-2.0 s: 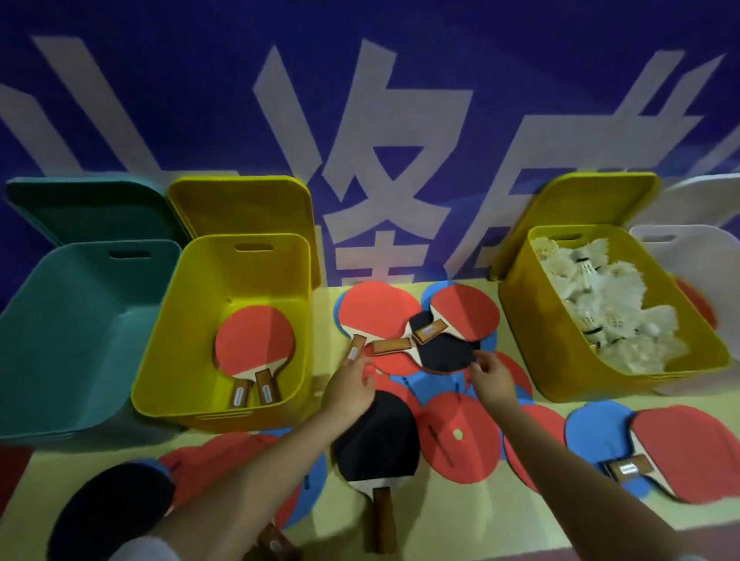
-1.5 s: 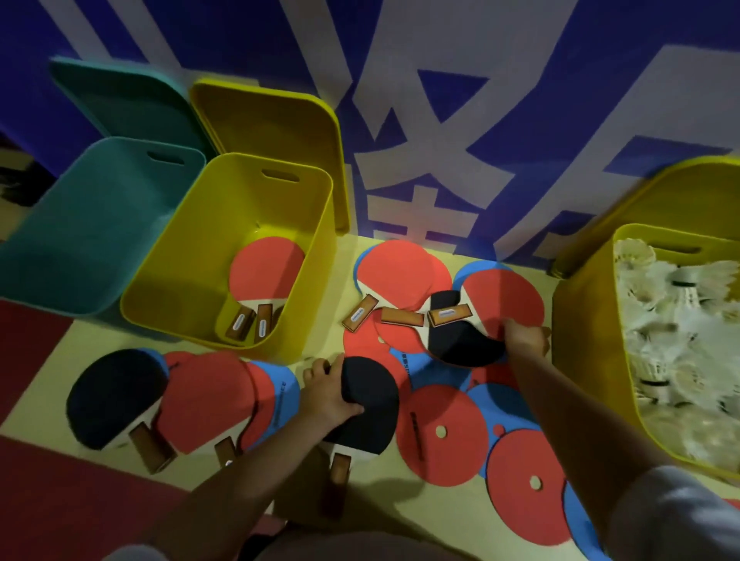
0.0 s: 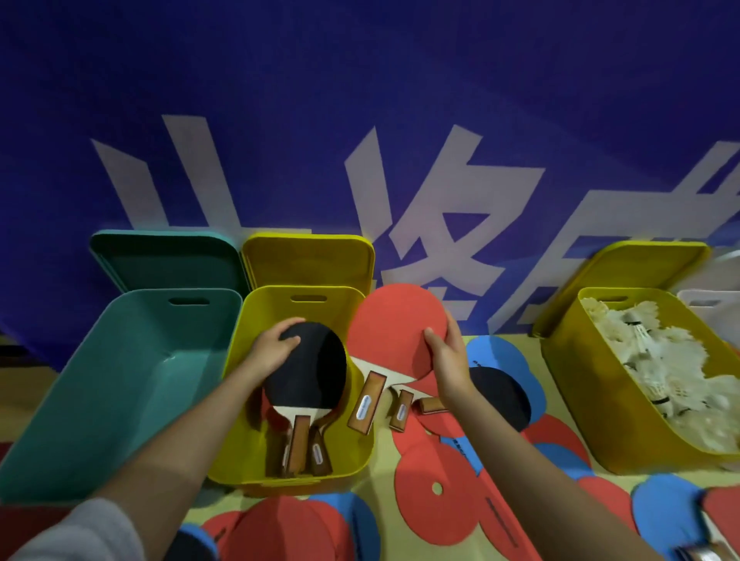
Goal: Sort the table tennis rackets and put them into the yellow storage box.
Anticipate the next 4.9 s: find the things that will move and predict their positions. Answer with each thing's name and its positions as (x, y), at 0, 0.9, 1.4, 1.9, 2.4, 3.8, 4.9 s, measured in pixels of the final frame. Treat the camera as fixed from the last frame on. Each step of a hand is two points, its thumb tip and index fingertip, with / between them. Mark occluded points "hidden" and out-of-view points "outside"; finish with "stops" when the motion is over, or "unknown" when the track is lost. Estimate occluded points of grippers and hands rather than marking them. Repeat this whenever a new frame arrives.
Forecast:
black table tennis racket: (305, 375) (273, 399) hidden hidden hidden hidden hidden
red table tennis racket: (395, 338) (310, 343) (291, 384) (294, 390) (305, 389) stops
red table tennis racket: (419, 386) (419, 386) (419, 386) (419, 386) (419, 386) (420, 364) (310, 318)
black table tennis racket: (497, 399) (497, 399) (497, 399) (497, 399) (497, 399) (488, 400) (438, 321)
left hand: (298, 337)/(306, 319) (254, 326)/(250, 296) (232, 350)/(230, 320) (235, 349)/(232, 321) (283, 340)/(282, 316) (409, 358)/(388, 347) (272, 306)/(265, 285)
right hand: (429, 326)/(436, 307) (330, 321)/(341, 291) (311, 359)/(306, 339) (302, 378)/(317, 355) (374, 335)/(375, 316) (507, 396)/(527, 392) (475, 308)/(485, 285)

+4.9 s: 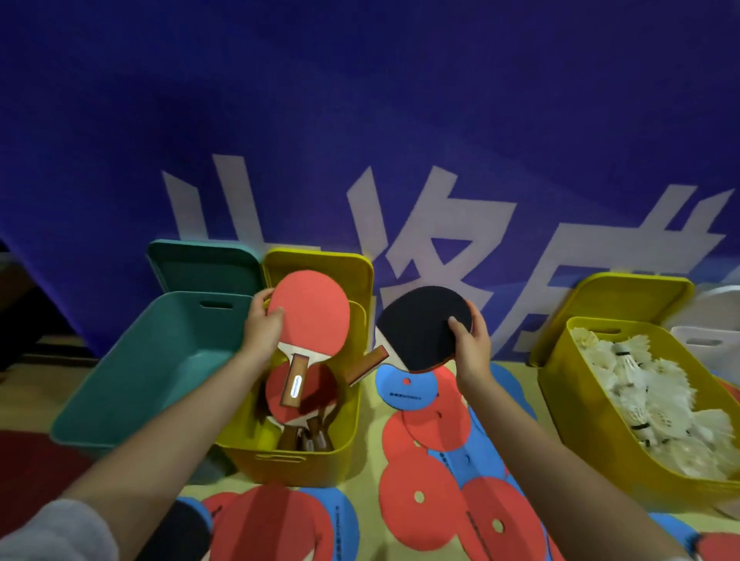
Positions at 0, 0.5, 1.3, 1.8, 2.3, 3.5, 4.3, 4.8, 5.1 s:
red table tennis racket: (309, 318) (302, 377) (283, 390) hidden hidden hidden hidden hidden hidden
black table tennis racket: (421, 331) (376, 343) (321, 364) (301, 389) (300, 394) (302, 386) stops
black table tennis racket: (179, 534) (179, 534) (179, 534) (179, 534) (179, 534) (179, 534) outside (151, 550) outside
red table tennis racket: (264, 527) (264, 527) (264, 527) (264, 527) (264, 527) (264, 527) (255, 548) (255, 550) outside
left hand: (280, 307)/(276, 290) (280, 369)/(277, 354) (280, 356)/(280, 336) (244, 351)/(244, 327) (243, 351)/(243, 327) outside/(156, 554) (126, 558)/(119, 541) (124, 531)/(112, 499) (99, 538)/(90, 499)
right hand: (451, 319)/(464, 302) (402, 326)/(409, 305) (329, 334)/(330, 313) (312, 362)/(317, 348) (309, 370)/(316, 354) (275, 552)/(275, 529) (240, 555)/(303, 492) (241, 551)/(300, 488) (236, 535)/(254, 487)

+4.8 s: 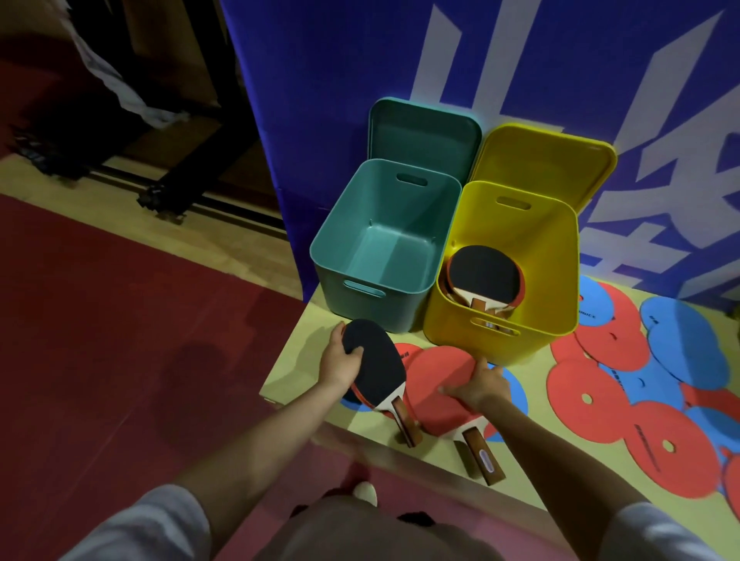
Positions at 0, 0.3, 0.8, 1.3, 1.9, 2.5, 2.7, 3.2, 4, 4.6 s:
black table tennis racket: (373, 365) (381, 367) (493, 316) (534, 222) (494, 258) (483, 272) (483, 272) hidden hidden hidden
red table tennis racket: (444, 392) (448, 395) (560, 356) (627, 283) (569, 241) (550, 245) (550, 249) (484, 255) (474, 265) (474, 265)
left hand: (359, 346)/(343, 322) (363, 343)/(353, 314) (462, 277)/(455, 247) (519, 181)/(515, 158) (496, 231)/(503, 217) (478, 251)/(475, 237) (484, 239)/(480, 226) (457, 218)/(454, 201) (494, 215)/(498, 204) (739, 389)/outside
right hand: (436, 388)/(479, 359) (453, 375)/(463, 344) (602, 339)/(611, 305) (692, 270)/(705, 257) (613, 224)/(631, 218) (576, 227)/(594, 209) (575, 228)/(592, 210) (504, 232)/(514, 218) (528, 239)/(534, 227) outside

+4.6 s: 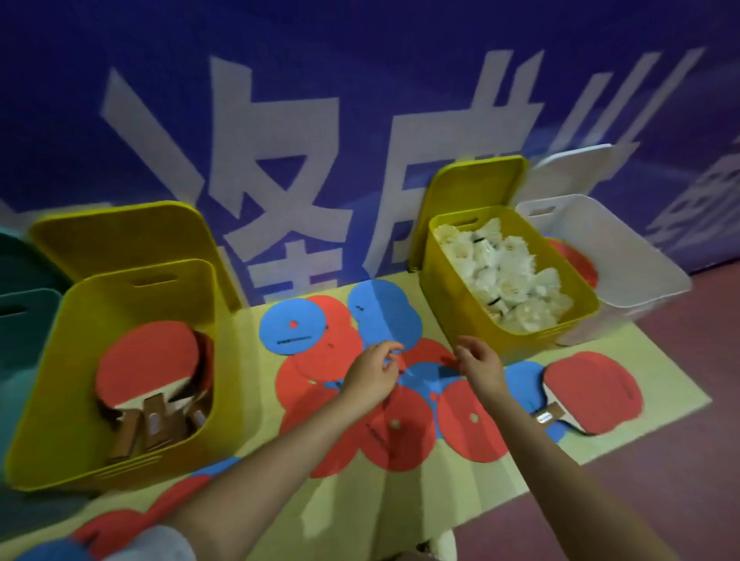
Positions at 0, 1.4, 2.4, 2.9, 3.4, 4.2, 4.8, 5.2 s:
red table tennis racket: (590, 393) (575, 401) (211, 329) (133, 345) (134, 355) (142, 357) (148, 356) (148, 356)
left hand: (392, 362)/(400, 351) (514, 390)/(520, 398) (133, 332)/(140, 307) (37, 371)/(38, 349) (31, 372)/(34, 349) (29, 373)/(33, 349) (137, 386)/(151, 369) (174, 504)/(191, 481)
right hand: (455, 349)/(454, 345) (585, 387)/(586, 372) (255, 296)/(255, 274) (154, 305)/(155, 283) (152, 321)/(156, 302) (144, 351)/(165, 325) (268, 348)/(264, 336) (321, 427)/(336, 398)

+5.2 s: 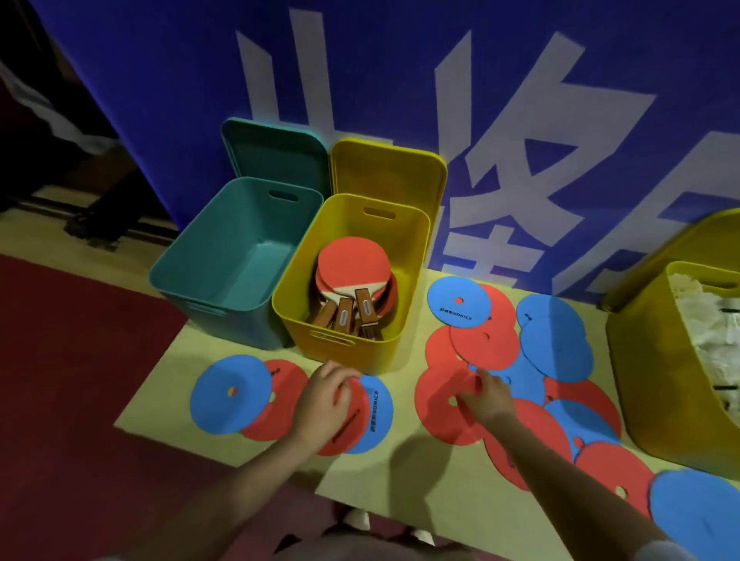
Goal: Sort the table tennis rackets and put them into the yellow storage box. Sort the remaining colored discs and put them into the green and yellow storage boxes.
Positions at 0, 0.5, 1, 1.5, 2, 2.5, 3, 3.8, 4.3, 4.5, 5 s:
red flat disc: (345, 419) (337, 415) (423, 400) (314, 244) (249, 247) (215, 267) (215, 267) hidden hidden hidden hidden
red flat disc: (451, 403) (449, 402) (470, 375) (440, 246) (314, 225) (279, 225) (263, 279) (223, 278) stops
left hand: (346, 382)/(360, 374) (330, 414)/(297, 390) (397, 375)/(402, 344) (287, 229)/(288, 201) (246, 240)/(254, 222) (254, 229)/(259, 215) (202, 223)/(207, 203) (189, 214)/(200, 209) (204, 337)/(214, 342) (216, 369)/(227, 364) (228, 386)/(220, 353)
right hand: (455, 398)/(475, 383) (458, 400)/(482, 375) (491, 369)/(491, 342) (480, 251)/(489, 228) (343, 221)/(357, 200) (300, 212)/(306, 192) (272, 266)/(280, 257) (227, 226)/(233, 213) (239, 323)/(228, 317) (271, 370)/(268, 367) (295, 391)/(312, 380)

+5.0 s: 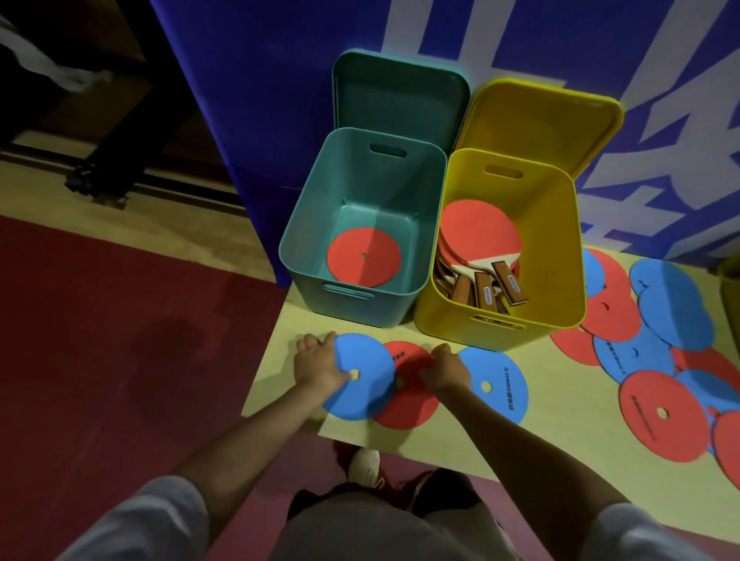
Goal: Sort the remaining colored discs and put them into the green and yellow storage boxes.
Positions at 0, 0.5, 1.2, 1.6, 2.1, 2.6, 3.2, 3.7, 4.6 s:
blue flat disc: (355, 376) (365, 339) (363, 208) (370, 243) (357, 237) (357, 237) (357, 237) (357, 237) hidden
red flat disc: (407, 385) (439, 346) (479, 200) (453, 198) (395, 195) (358, 243) (354, 253) stops
left hand: (352, 367)/(333, 331) (366, 296)/(396, 274) (347, 186)/(354, 164) (350, 228)/(354, 215) (336, 172)/(329, 158) (309, 178)/(311, 160) (308, 177)/(311, 159) (469, 230)/(486, 221) (496, 386)/(466, 352)
right hand: (422, 369)/(433, 357) (440, 314)/(438, 309) (513, 174)/(517, 154) (482, 179)/(488, 163) (406, 181)/(415, 155) (373, 229)/(376, 213) (368, 227)/(376, 213) (526, 216)/(536, 192) (655, 409)/(694, 396)

